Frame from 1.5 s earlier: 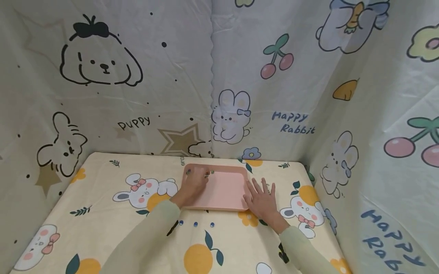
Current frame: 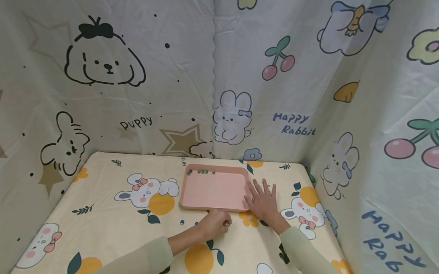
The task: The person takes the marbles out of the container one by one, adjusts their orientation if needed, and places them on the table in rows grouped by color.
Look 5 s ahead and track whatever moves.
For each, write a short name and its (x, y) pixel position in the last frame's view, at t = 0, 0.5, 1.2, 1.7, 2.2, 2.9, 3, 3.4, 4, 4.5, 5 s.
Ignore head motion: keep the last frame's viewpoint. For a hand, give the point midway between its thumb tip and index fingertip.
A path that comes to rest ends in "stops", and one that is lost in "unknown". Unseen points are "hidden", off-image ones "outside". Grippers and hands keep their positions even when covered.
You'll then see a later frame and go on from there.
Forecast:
left hand: (229, 224) (228, 225) (230, 228) (229, 214) (209, 181) (197, 169) stops

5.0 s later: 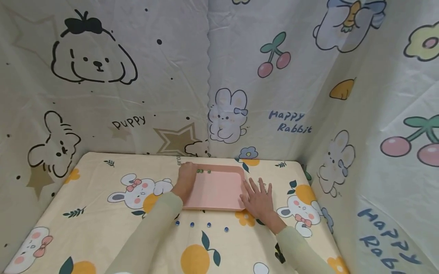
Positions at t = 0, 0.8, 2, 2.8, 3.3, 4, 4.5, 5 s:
left hand: (192, 170) (195, 169) (239, 226) (242, 232) (242, 232) (234, 215) (204, 180) (192, 173)

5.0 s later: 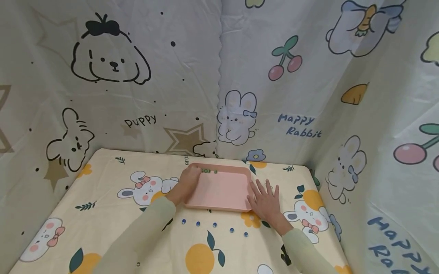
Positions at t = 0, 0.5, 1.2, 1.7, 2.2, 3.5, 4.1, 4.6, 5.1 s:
green marble: hidden hidden hidden (188, 181) (182, 206) (179, 237) stops
left hand: (200, 173) (199, 172) (198, 171) (194, 181) (190, 206) (185, 236) (186, 233) (199, 206) (208, 179)

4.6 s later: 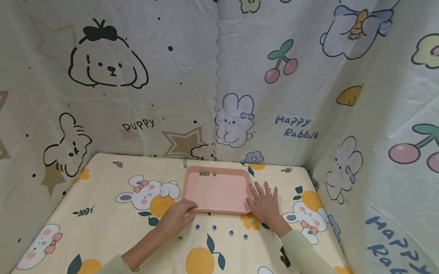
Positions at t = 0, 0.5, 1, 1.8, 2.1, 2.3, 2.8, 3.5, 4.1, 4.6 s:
green marble: (201, 174) (201, 174) (201, 174) (199, 173) (199, 172) (195, 175) (188, 198) (191, 231) (195, 238) (195, 241)
left hand: (198, 208) (207, 182) (203, 172) (203, 172) (201, 171) (199, 174) (195, 198) (198, 231) (200, 239) (199, 242)

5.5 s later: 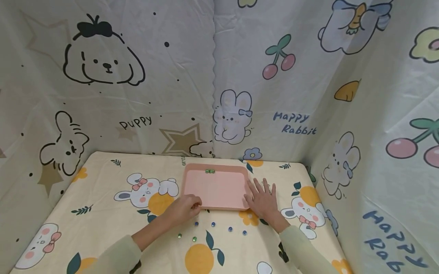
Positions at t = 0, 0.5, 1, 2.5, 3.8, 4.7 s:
green marble: (206, 170) (206, 170) (206, 170) (206, 182) (211, 236) (212, 241)
left hand: (202, 205) (206, 181) (206, 173) (209, 181) (214, 237) (215, 240)

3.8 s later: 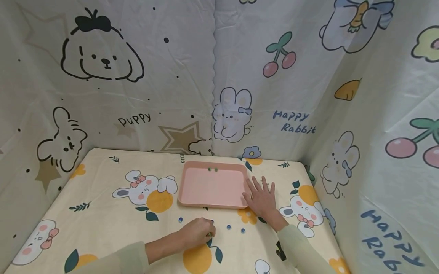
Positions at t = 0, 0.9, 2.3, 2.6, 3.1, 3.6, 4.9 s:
green marble: (210, 169) (210, 169) hidden hidden hidden hidden (219, 197)
left hand: (213, 234) (213, 238) (217, 176) (214, 172) (212, 169) (211, 169) (223, 196)

